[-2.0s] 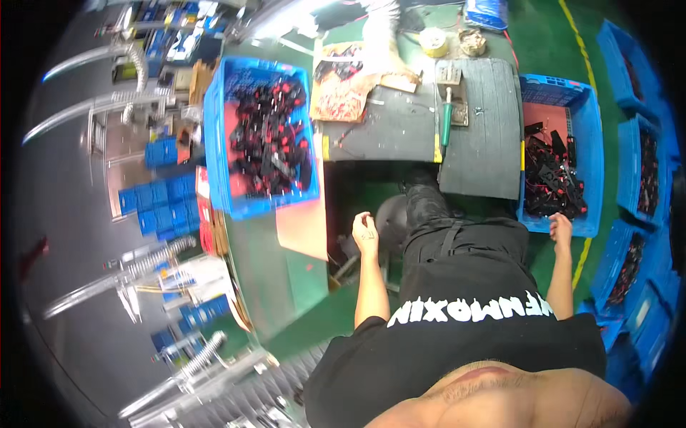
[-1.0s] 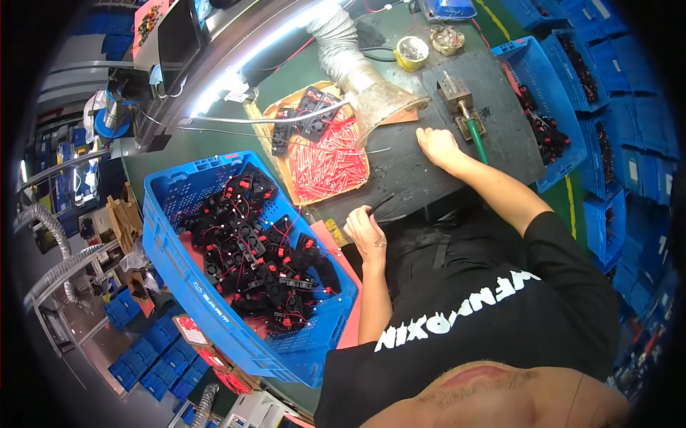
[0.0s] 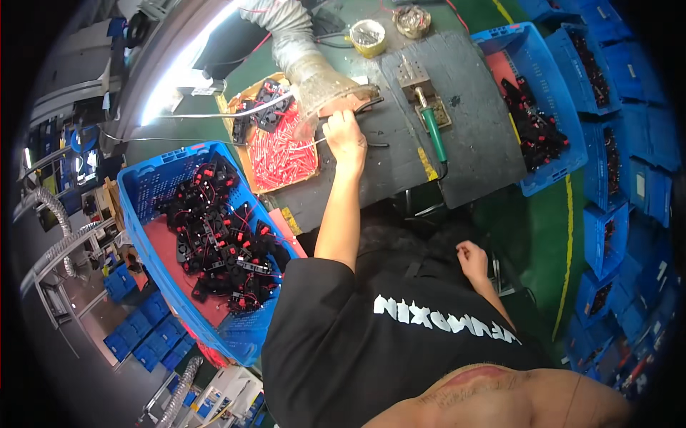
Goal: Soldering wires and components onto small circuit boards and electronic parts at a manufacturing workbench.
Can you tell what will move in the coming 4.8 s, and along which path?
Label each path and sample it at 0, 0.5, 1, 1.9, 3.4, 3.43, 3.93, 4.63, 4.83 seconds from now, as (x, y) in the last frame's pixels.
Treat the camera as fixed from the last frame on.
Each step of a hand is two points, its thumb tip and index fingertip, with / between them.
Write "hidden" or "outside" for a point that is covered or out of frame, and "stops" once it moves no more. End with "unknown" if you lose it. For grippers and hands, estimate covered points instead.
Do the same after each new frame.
black-handled cutting pliers: (364, 120) (363, 141) stops
green-handled soldering iron: (430, 122) (430, 122) (430, 122) (430, 122) (461, 115) (461, 114) (471, 128) (504, 175) (509, 177)
black dual-fan module: hidden hidden hidden hidden (250, 257) (249, 257) (276, 237) (356, 131) (345, 128)
left hand: (351, 125)/(349, 115) (357, 204)/(354, 194) (361, 196)/(355, 188) (371, 145)/(369, 142) (247, 260)/(240, 258) (245, 264)/(239, 260) (260, 256)/(256, 243) (340, 139)/(335, 125) (332, 138)/(324, 125)
right hand: (461, 249)/(460, 247) (417, 239)/(426, 215) (411, 210)/(419, 205) (451, 212)/(452, 209) (487, 124)/(479, 107) (485, 123)/(477, 106) (497, 140)/(490, 121) (525, 206)/(521, 181) (530, 208)/(526, 185)

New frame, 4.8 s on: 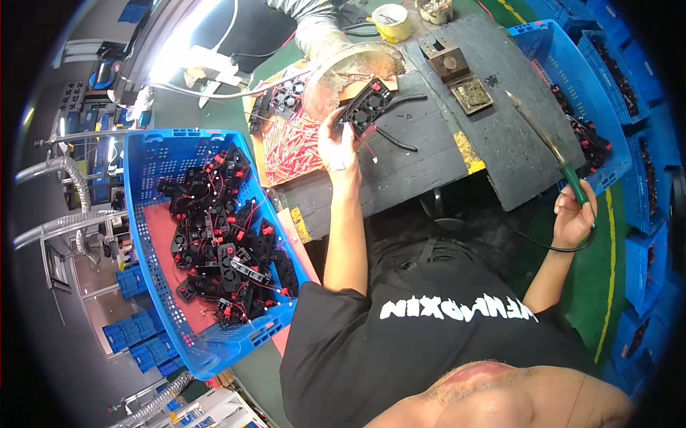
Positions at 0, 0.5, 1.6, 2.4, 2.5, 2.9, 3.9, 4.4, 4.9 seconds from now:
green-handled soldering iron: (562, 162) (559, 145) (539, 197) (523, 189) (521, 186) (505, 173) (463, 132) (446, 128) (443, 127)
black dual-fan module: (363, 107) (375, 105) (383, 107) (381, 113) (381, 112) (374, 107) (369, 107) stops
long silver solder wire: (338, 128) (338, 128) (267, 132) (286, 113) (287, 114) (291, 118) (314, 124) (319, 127) (330, 129)
left hand: (350, 122)/(341, 108) (350, 114)/(347, 102) (338, 129)/(336, 125) (376, 128)/(372, 106) (375, 126)/(370, 105) (370, 122)/(364, 101) (373, 127)/(375, 114) (378, 123)/(378, 112) (380, 121)/(379, 115)
right hand: (588, 205)/(579, 177) (599, 188)/(585, 165) (573, 247)/(554, 215) (563, 245)/(546, 221) (562, 242)/(545, 219) (552, 223)/(533, 201) (522, 169)/(504, 144) (507, 156)/(486, 137) (503, 152)/(483, 134)

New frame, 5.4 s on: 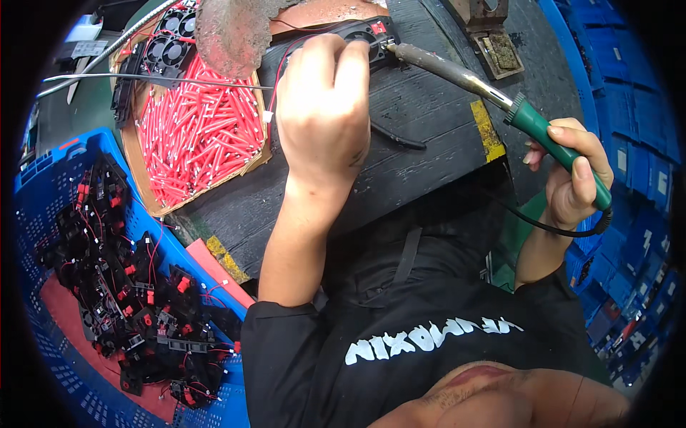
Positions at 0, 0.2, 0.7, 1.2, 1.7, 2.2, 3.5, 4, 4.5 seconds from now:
green-handled soldering iron: (510, 107) (509, 105) (535, 109) (525, 109) (516, 108) (515, 107) (537, 127) (542, 132) (539, 147)
black dual-fan module: (343, 43) (342, 47) (349, 47) (341, 45) (341, 45) (341, 45) (341, 45) (341, 45) (299, 117)
long silver solder wire: (230, 85) (225, 93) (207, 95) (220, 74) (227, 66) (228, 65) (173, 181) (135, 200) (163, 83)
left hand: (355, 66)/(356, 43) (349, 66)/(350, 41) (348, 62)/(342, 44) (356, 78)/(354, 67) (354, 74)/(354, 61) (355, 76)/(355, 60) (325, 192)/(330, 178) (299, 223)/(266, 205) (317, 162)/(271, 143)
right hand: (583, 164)/(552, 126) (585, 161)/(554, 122) (599, 181)/(572, 134) (592, 172)/(564, 129) (586, 164)/(556, 126) (588, 168)/(555, 127) (589, 188)/(570, 150) (588, 192)/(570, 153) (585, 202)/(568, 166)

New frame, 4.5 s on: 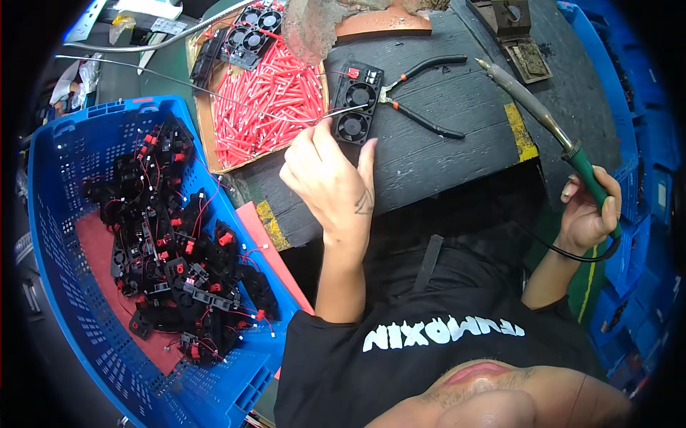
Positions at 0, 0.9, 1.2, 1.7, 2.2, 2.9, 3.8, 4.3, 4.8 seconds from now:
green-handled soldering iron: (568, 149) (579, 158) (580, 162) (576, 156) (571, 149) (556, 122) (539, 109) (537, 104) (536, 103)
black dual-fan module: (357, 107) (400, 54) (406, 58) stops
short red wire: hidden hidden hidden hidden (268, 122) (431, 30) (428, 44) stops
left hand: (369, 146)/(331, 121) (386, 78)/(380, 45) (340, 115)/(330, 91) (280, 108)/(274, 98) (264, 124)/(256, 114) (420, 35)/(420, 19) (421, 47)/(418, 35) (426, 43)/(422, 35) (426, 42)/(422, 34)
right hand: (613, 203)/(596, 167) (617, 218)/(604, 180) (617, 219)/(604, 183) (617, 211)/(601, 173) (616, 201)/(600, 166) (615, 170)/(590, 135) (607, 148)/(576, 121) (596, 155)/(572, 126) (597, 154)/(572, 124)

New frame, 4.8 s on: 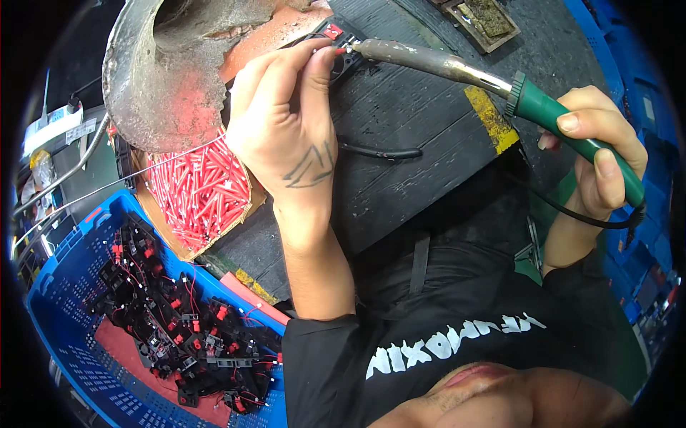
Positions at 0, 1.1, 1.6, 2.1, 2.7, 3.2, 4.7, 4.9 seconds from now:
green-handled soldering iron: (509, 92) (507, 95) (496, 109) (497, 107) (510, 100) (519, 93) (566, 137) (571, 138)
short red wire: (337, 51) (344, 47) (343, 44) (342, 46) (339, 45) (335, 47) (338, 34) (332, 28)
left hand: (329, 50)/(319, 42) (336, 47)/(326, 41) (338, 38)/(327, 34) (337, 40)/(325, 39) (335, 43)/(323, 42) (329, 46)/(322, 41) (326, 16)/(317, 23) (315, 11)/(305, 20)
right hand: (603, 163)/(564, 118) (596, 153)/(554, 114) (575, 168)/(538, 132) (579, 161)/(539, 126) (585, 141)/(549, 109) (589, 132)/(555, 99) (620, 196)/(601, 156) (622, 198)/(605, 159)

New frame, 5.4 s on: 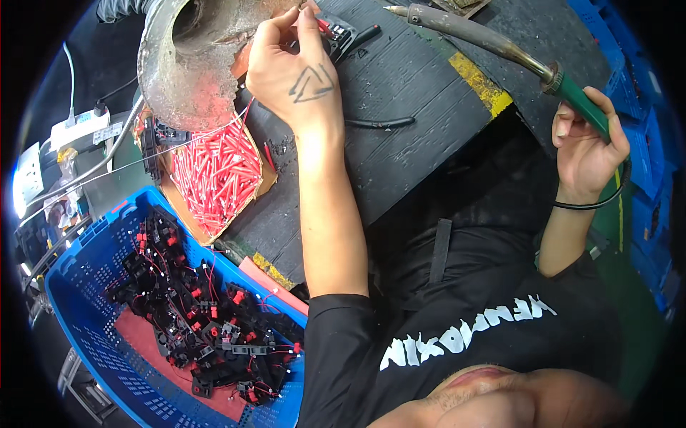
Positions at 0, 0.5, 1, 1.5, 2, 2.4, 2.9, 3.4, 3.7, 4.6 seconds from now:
green-handled soldering iron: (547, 75) (542, 73) (539, 72) (535, 67) (531, 62) (533, 64) (560, 79) (563, 86) (549, 70) (526, 63)
black dual-fan module: (331, 40) (331, 40) (331, 40) (331, 40) (331, 40) (331, 40) (313, 50) (302, 51) (306, 47) (308, 51)
short red wire: (322, 25) (321, 25) (319, 26) (314, 30) (309, 32) (310, 33) (314, 30) (313, 36) (320, 26) (320, 43)
left hand: (309, 9)/(301, 15) (310, 17)/(300, 16) (308, 22)/(302, 23) (304, 28)/(299, 39) (300, 31)/(296, 42) (301, 29)/(299, 43) (303, 47)/(283, 30) (304, 76)/(292, 37) (322, 40)/(298, 32) (324, 51)/(311, 50)
right hand: (617, 121)/(582, 82) (613, 118)/(579, 80) (611, 114)/(576, 77) (609, 109)/(573, 75) (605, 104)/(570, 72) (607, 107)/(572, 74) (624, 130)/(595, 92) (625, 133)/(595, 96) (617, 113)/(585, 80) (614, 91)/(573, 66)

